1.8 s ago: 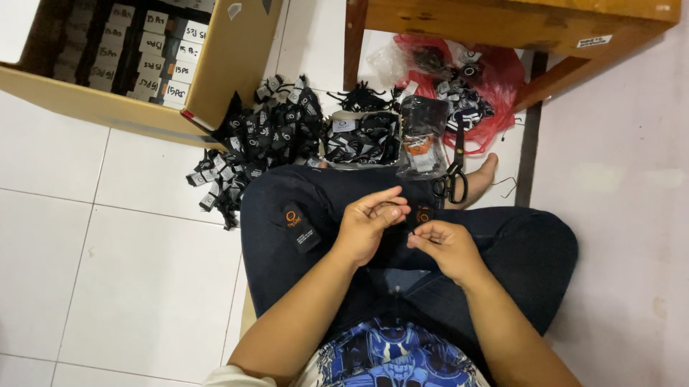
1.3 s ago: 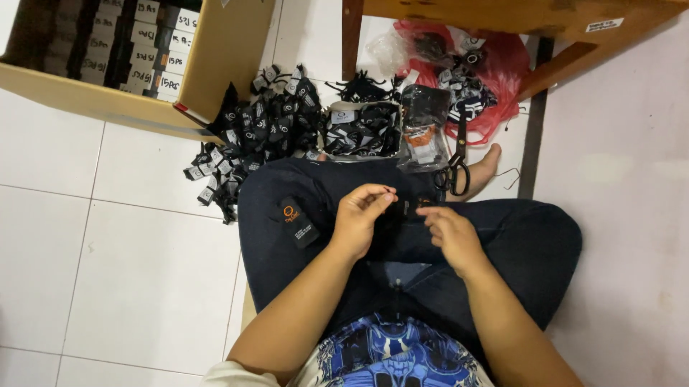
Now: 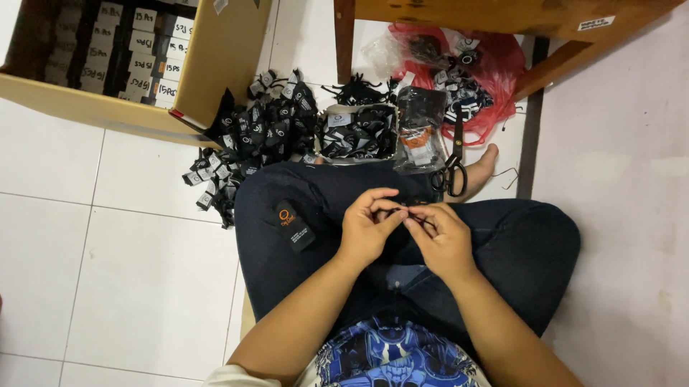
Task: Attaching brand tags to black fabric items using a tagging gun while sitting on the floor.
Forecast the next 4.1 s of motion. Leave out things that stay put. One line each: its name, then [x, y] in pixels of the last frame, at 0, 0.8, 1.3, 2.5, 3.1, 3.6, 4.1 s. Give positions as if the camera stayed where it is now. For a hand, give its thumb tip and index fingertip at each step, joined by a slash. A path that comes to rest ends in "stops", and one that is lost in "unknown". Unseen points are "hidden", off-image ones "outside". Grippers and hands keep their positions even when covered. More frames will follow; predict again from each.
left hand: [406, 216]/[399, 195] [396, 209]/[400, 190] [409, 216]/[415, 206] [401, 219]/[399, 212] [404, 230]/[407, 221] [402, 234]/[407, 218] [407, 217]/[410, 211]
right hand: [407, 221]/[409, 209] [419, 213]/[415, 210] [414, 217]/[412, 216] [408, 222]/[408, 218] [411, 219]/[410, 217] [415, 214]/[410, 213] [415, 214]/[411, 211]

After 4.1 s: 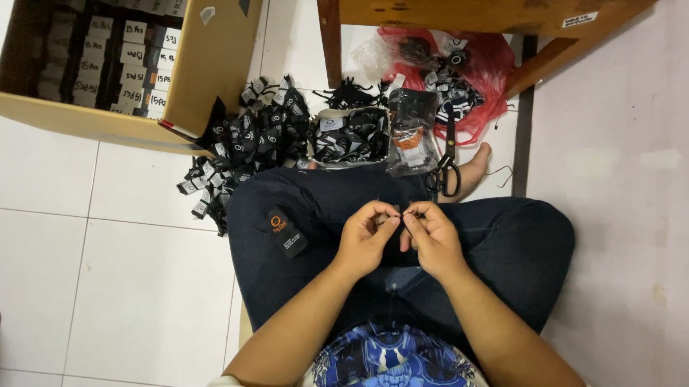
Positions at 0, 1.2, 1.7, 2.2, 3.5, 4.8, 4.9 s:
left hand: [400, 220]/[403, 214] [388, 212]/[390, 208] [397, 224]/[394, 214] [402, 233]/[399, 224] [395, 225]/[394, 219] stops

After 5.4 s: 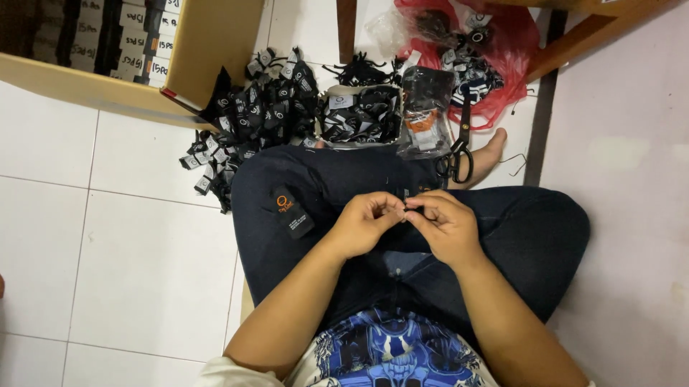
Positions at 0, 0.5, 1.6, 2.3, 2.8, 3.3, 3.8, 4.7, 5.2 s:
left hand: [401, 216]/[405, 216] [400, 219]/[403, 215] [402, 204]/[409, 201] [404, 207]/[406, 202] [409, 207]/[408, 207] [398, 208]/[400, 209] [402, 211]/[402, 207] [408, 208]/[406, 203] [404, 203]/[401, 199]

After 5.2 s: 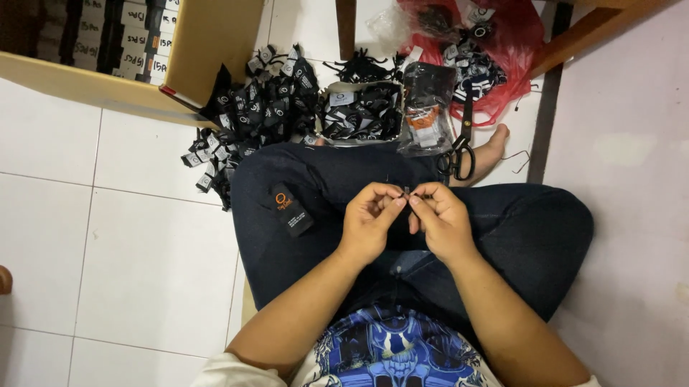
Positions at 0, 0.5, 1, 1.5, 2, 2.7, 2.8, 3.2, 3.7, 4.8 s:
thin black tag string: [407, 196] [398, 208] [400, 213] [413, 208] [407, 211] [408, 208] [405, 207] [404, 205] [397, 200] [411, 207]
left hand: [404, 201]/[401, 197] [395, 214]/[394, 206] [393, 216]/[395, 210] [398, 211]/[414, 204] [401, 213]/[404, 210] [403, 210]/[407, 198] [400, 209]/[404, 195] [400, 208]/[401, 192] [395, 204]/[392, 192] [406, 208]/[409, 205]
right hand: [411, 198]/[409, 195] [403, 211]/[401, 212] [402, 215]/[401, 213] [410, 211]/[420, 199] [409, 214]/[419, 202] [411, 211]/[416, 204] [409, 212]/[413, 204] [408, 209]/[413, 202] [403, 206]/[400, 200] [413, 207]/[406, 209]

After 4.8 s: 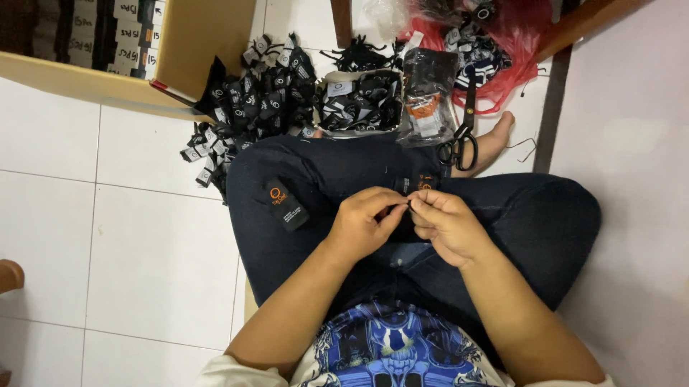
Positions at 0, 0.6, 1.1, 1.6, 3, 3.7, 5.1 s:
right hand: [412, 202]/[404, 204] [408, 204]/[403, 202] [408, 209]/[408, 203] [410, 208]/[410, 205] [419, 200]/[414, 201] [417, 200]/[411, 203] [419, 213]/[420, 205]

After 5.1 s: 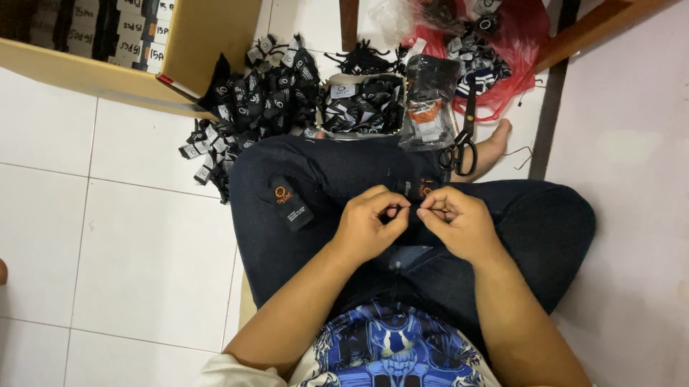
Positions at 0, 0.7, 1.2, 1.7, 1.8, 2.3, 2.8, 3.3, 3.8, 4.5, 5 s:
black brand tag with orange logo: [290, 203] [290, 203] [290, 203] [290, 203] [290, 203] [290, 203] [294, 208] [304, 227] [288, 236] [307, 209] [309, 206]
thin black tag string: [416, 209] [415, 210] [415, 207] [404, 204] [405, 208] [389, 209] [372, 178] [324, 185] [290, 220] hidden hidden
left hand: [406, 209]/[406, 207] [407, 216]/[409, 211] [409, 212]/[410, 208] [405, 205]/[407, 204] [404, 210]/[409, 208] [362, 210]/[365, 202] [287, 206]/[274, 183] [298, 232]/[286, 220] [270, 237]/[265, 216] [268, 240]/[268, 230] [259, 247]/[267, 237]
right hand: [423, 216]/[424, 208] [421, 218]/[421, 210] [420, 213]/[420, 207] [437, 214]/[433, 178] [414, 223]/[417, 188] [393, 214]/[394, 210] [376, 180]/[379, 175] [329, 193]/[326, 186] [292, 233]/[287, 224] [303, 203]/[307, 202] [309, 199]/[307, 200]

